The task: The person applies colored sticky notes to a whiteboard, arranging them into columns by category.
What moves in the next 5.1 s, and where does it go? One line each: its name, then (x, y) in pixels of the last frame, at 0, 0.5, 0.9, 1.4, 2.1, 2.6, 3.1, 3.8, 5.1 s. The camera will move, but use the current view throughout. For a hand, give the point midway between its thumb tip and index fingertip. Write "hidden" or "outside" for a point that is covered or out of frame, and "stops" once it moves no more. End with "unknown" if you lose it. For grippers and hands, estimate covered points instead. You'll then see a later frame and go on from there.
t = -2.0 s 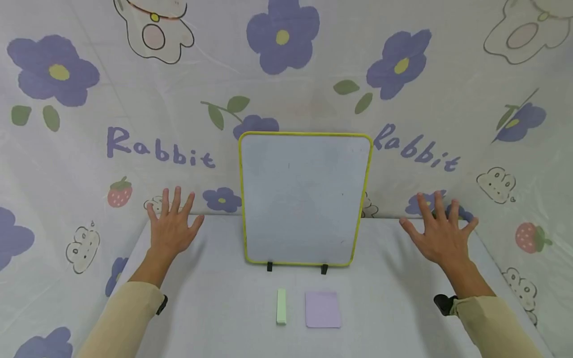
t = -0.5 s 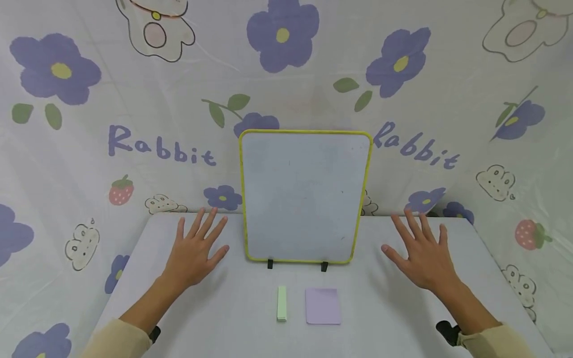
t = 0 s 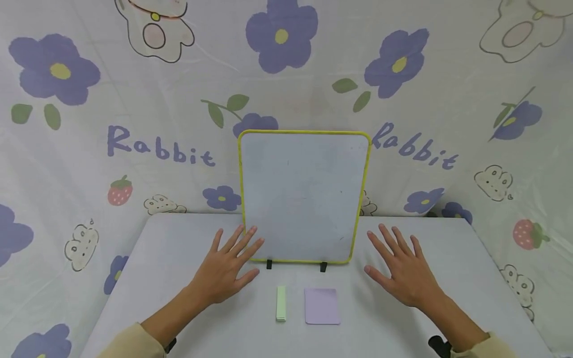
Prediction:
left hand: (266, 246) (288, 269) (295, 284) (303, 295) (305, 301) (307, 305) (307, 305) unknown
right hand: (364, 243) (349, 262) (340, 278) (334, 291) (332, 297) (332, 302) (334, 303) (333, 299) (335, 295)

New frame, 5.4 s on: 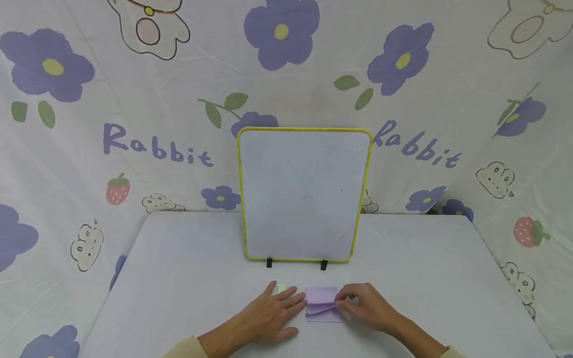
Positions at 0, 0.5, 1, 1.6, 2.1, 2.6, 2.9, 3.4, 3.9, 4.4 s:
purple square sticky note: (322, 296) (322, 294) (323, 294) (324, 295) (323, 291) (323, 288) (323, 285) (325, 272) (329, 233) (333, 215)
right hand: (336, 292) (336, 287) (337, 285) (336, 285) (335, 283) (335, 280) (337, 275) (339, 264) (346, 242) (349, 226)

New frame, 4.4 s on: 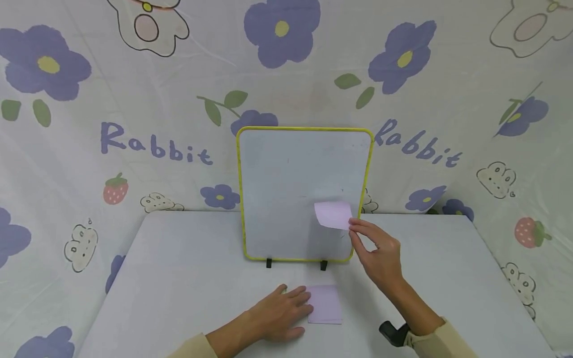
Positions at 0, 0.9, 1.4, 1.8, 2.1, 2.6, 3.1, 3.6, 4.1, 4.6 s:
purple square sticky note: (333, 215) (332, 178) stops
left hand: (311, 305) (310, 304) (311, 305) (311, 304) (311, 301) (315, 249) (310, 197) (315, 189) stops
right hand: (349, 226) (346, 193) stops

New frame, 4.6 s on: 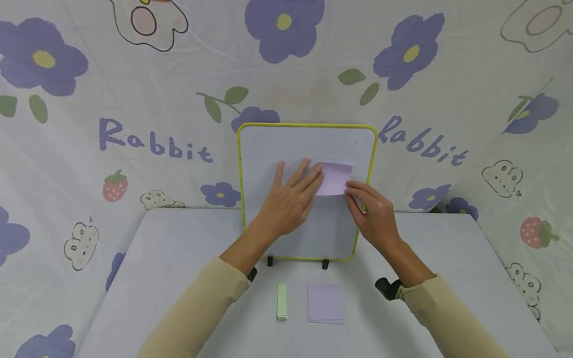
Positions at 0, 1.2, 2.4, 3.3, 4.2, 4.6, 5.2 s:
left hand: (320, 185) (317, 187) (315, 187) (319, 188) (316, 195) (315, 199) (308, 221)
right hand: (345, 193) (330, 186) (342, 189) (339, 186) (339, 193) (338, 198) (346, 230)

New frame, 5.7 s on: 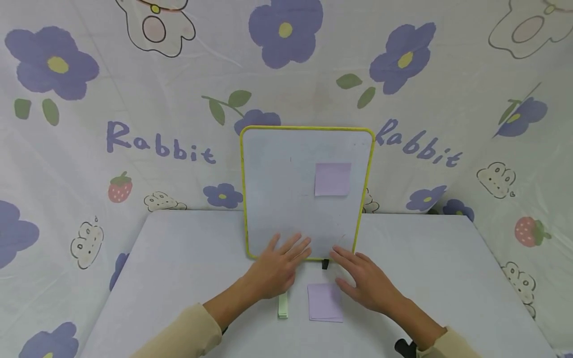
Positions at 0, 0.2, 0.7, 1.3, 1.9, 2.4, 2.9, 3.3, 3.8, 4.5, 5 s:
purple square sticky note: (325, 301) (325, 301) (325, 301) (325, 301) (325, 301) (325, 301) (324, 296) (325, 296) (325, 297) (329, 292) (333, 271)
left hand: (308, 254) (309, 265) (310, 288) stops
right hand: (334, 259) (332, 267) (332, 283) (331, 289) (334, 298) (333, 297) (335, 296) (335, 296) (336, 297) (344, 283) (347, 265)

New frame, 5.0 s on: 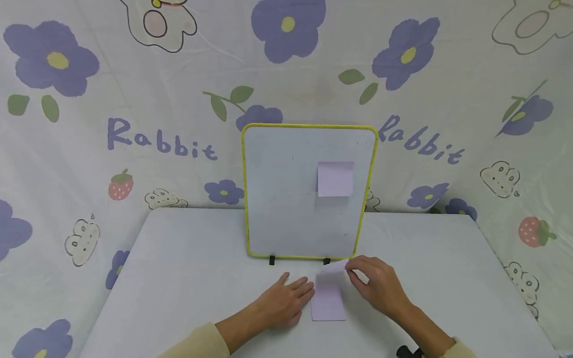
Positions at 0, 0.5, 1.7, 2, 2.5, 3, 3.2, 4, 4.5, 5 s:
purple square sticky note: (333, 268) (334, 234) (328, 220) stops
left hand: (312, 289) (312, 286) (312, 286) (310, 272) (314, 225) stops
right hand: (347, 263) (345, 240) (338, 226) (338, 227) (336, 228) (336, 229) (331, 229) (331, 223) (341, 223) (339, 226)

